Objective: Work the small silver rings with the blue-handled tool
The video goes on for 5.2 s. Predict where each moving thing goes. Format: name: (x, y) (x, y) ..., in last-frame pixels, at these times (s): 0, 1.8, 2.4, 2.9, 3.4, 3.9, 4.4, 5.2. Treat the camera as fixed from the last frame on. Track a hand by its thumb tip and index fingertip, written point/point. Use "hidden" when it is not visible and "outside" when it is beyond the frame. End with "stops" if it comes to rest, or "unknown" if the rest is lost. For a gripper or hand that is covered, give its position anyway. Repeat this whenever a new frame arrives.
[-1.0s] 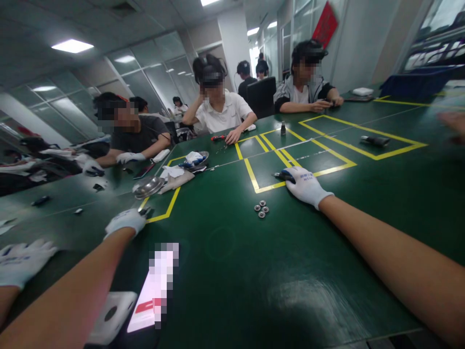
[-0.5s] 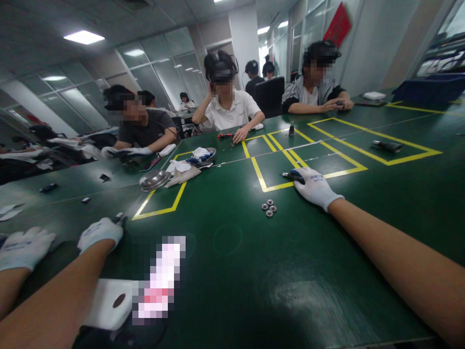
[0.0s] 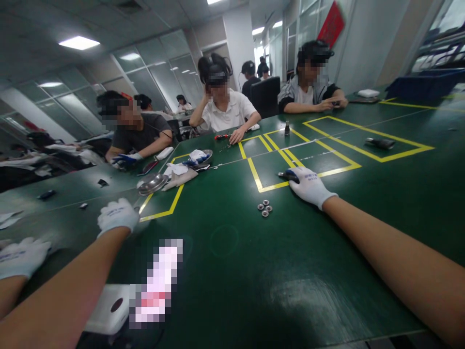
black cylindrical housing: hidden (111, 225) (100, 226) (100, 226) (100, 226) (100, 226) hidden hidden
black cylindrical housing: (287, 175) (286, 176) (286, 176) (284, 179) (274, 180) (258, 179) (245, 176) (255, 182)
small silver ring: (266, 202) (266, 202) (266, 202) (266, 202) (266, 202) (266, 202) (266, 203) (264, 184)
left hand: (139, 206)/(122, 206) (115, 227)/(113, 225) (212, 174)/(202, 160) (231, 175)/(237, 178) (272, 193)/(269, 173) (262, 184)/(257, 171) (251, 176)/(247, 171) (261, 186)/(258, 176)
right hand: (290, 180)/(287, 172) (289, 181)/(287, 172) (289, 182)/(286, 173) (288, 184)/(281, 175) (270, 185)/(269, 178) (271, 183)/(268, 180) (268, 203)/(263, 202) (271, 187)/(264, 182)

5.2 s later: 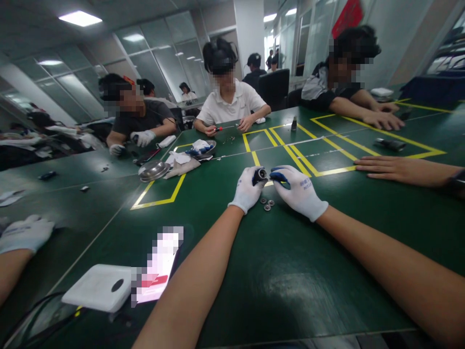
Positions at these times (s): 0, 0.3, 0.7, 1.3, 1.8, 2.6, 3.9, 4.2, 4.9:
right hand: (276, 181)/(269, 176) (273, 183)/(268, 179) (272, 186)/(266, 180) (271, 188)/(265, 182) (271, 189)/(264, 185) (271, 190)/(265, 188) (270, 192)/(262, 185) (272, 192)/(264, 182) (274, 182)/(272, 175)

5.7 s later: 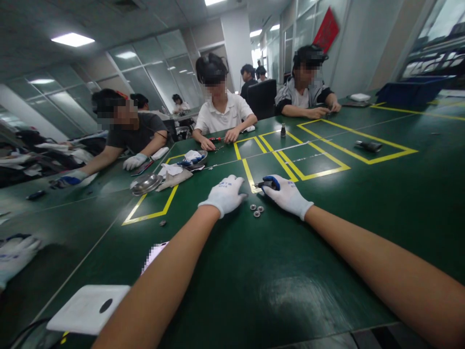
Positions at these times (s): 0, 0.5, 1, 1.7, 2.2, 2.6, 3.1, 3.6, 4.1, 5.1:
black cylindrical housing: (267, 184) (267, 186) (266, 186) (267, 187) (266, 186) (266, 186) (267, 187) (267, 187) (267, 187) (260, 190)
small silver ring: (163, 223) hidden hidden (246, 195) (244, 203) (241, 211) (249, 214) stops
left hand: (244, 193)/(241, 182) (167, 223)/(168, 219) (240, 215)/(238, 209) (253, 196)/(248, 198) (244, 212)/(242, 208) (248, 209)/(243, 205) (259, 199)/(252, 198) (273, 223)/(267, 204) (260, 205)/(258, 198) (255, 195)/(254, 190)

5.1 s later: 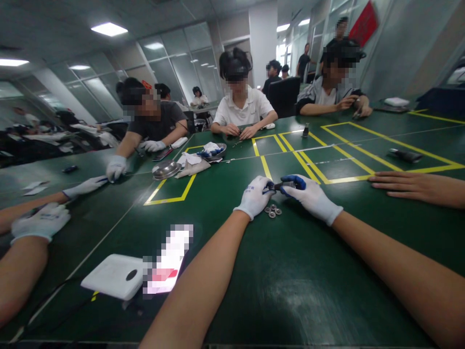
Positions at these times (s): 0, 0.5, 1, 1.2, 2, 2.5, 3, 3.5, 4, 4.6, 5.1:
black cylindrical housing: (280, 187) (279, 187) (281, 187) (281, 188) (261, 179) (270, 185) (270, 185) (270, 186) (271, 184) (285, 180) (285, 183)
small silver ring: hidden hidden hidden hidden hidden hidden hidden hidden (145, 227) (145, 227) (170, 206)
left hand: (274, 192)/(273, 186) (274, 191)/(273, 184) (279, 196)/(278, 178) (280, 196)/(278, 178) (267, 184)/(266, 172) (270, 189)/(273, 179) (271, 190)/(273, 180) (271, 189)/(273, 179) (269, 191)/(274, 177) (273, 191)/(268, 170) (158, 222)/(158, 217)
right hand: (283, 188)/(281, 181) (283, 186)/(281, 179) (282, 192)/(279, 180) (282, 191)/(279, 180) (279, 191)/(276, 179) (274, 200)/(272, 198) (275, 198)/(274, 199) (275, 198)/(272, 196) (276, 191)/(276, 181) (286, 181)/(287, 181) (284, 184)/(284, 183)

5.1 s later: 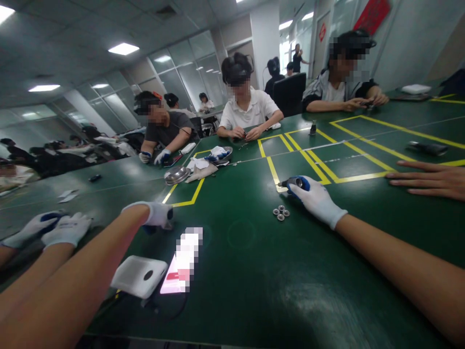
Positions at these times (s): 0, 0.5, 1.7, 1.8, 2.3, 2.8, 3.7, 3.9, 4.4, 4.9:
small silver ring: (181, 209) (195, 196) (264, 186) (265, 192) (266, 206) (266, 208) (266, 210) (265, 211) hidden hidden
left hand: (171, 225)/(171, 220) (199, 200)/(198, 197) (271, 185)/(268, 190) (271, 190)/(270, 193) (269, 202)/(270, 198) (272, 216)/(277, 198) (270, 202)/(270, 201) (270, 213)/(269, 206) (262, 209)/(265, 203) (264, 213)/(266, 203)

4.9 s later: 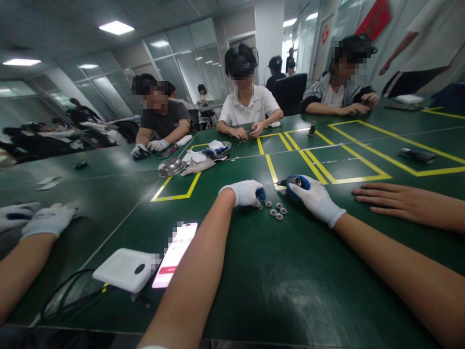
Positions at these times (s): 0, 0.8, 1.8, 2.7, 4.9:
black cylindrical housing: (291, 181) (292, 180) (292, 180) (288, 184) (299, 176)
small silver ring: (269, 204) (278, 203) hidden hidden (281, 206)
left hand: (262, 209)/(263, 199) (290, 222)/(278, 196) (298, 212)/(287, 200) (281, 192)/(287, 173) (200, 182)/(187, 185)
right hand: (290, 183)/(289, 182) (290, 182)/(290, 181) (290, 182)/(291, 181) (280, 190)/(282, 179) (297, 175)/(296, 178)

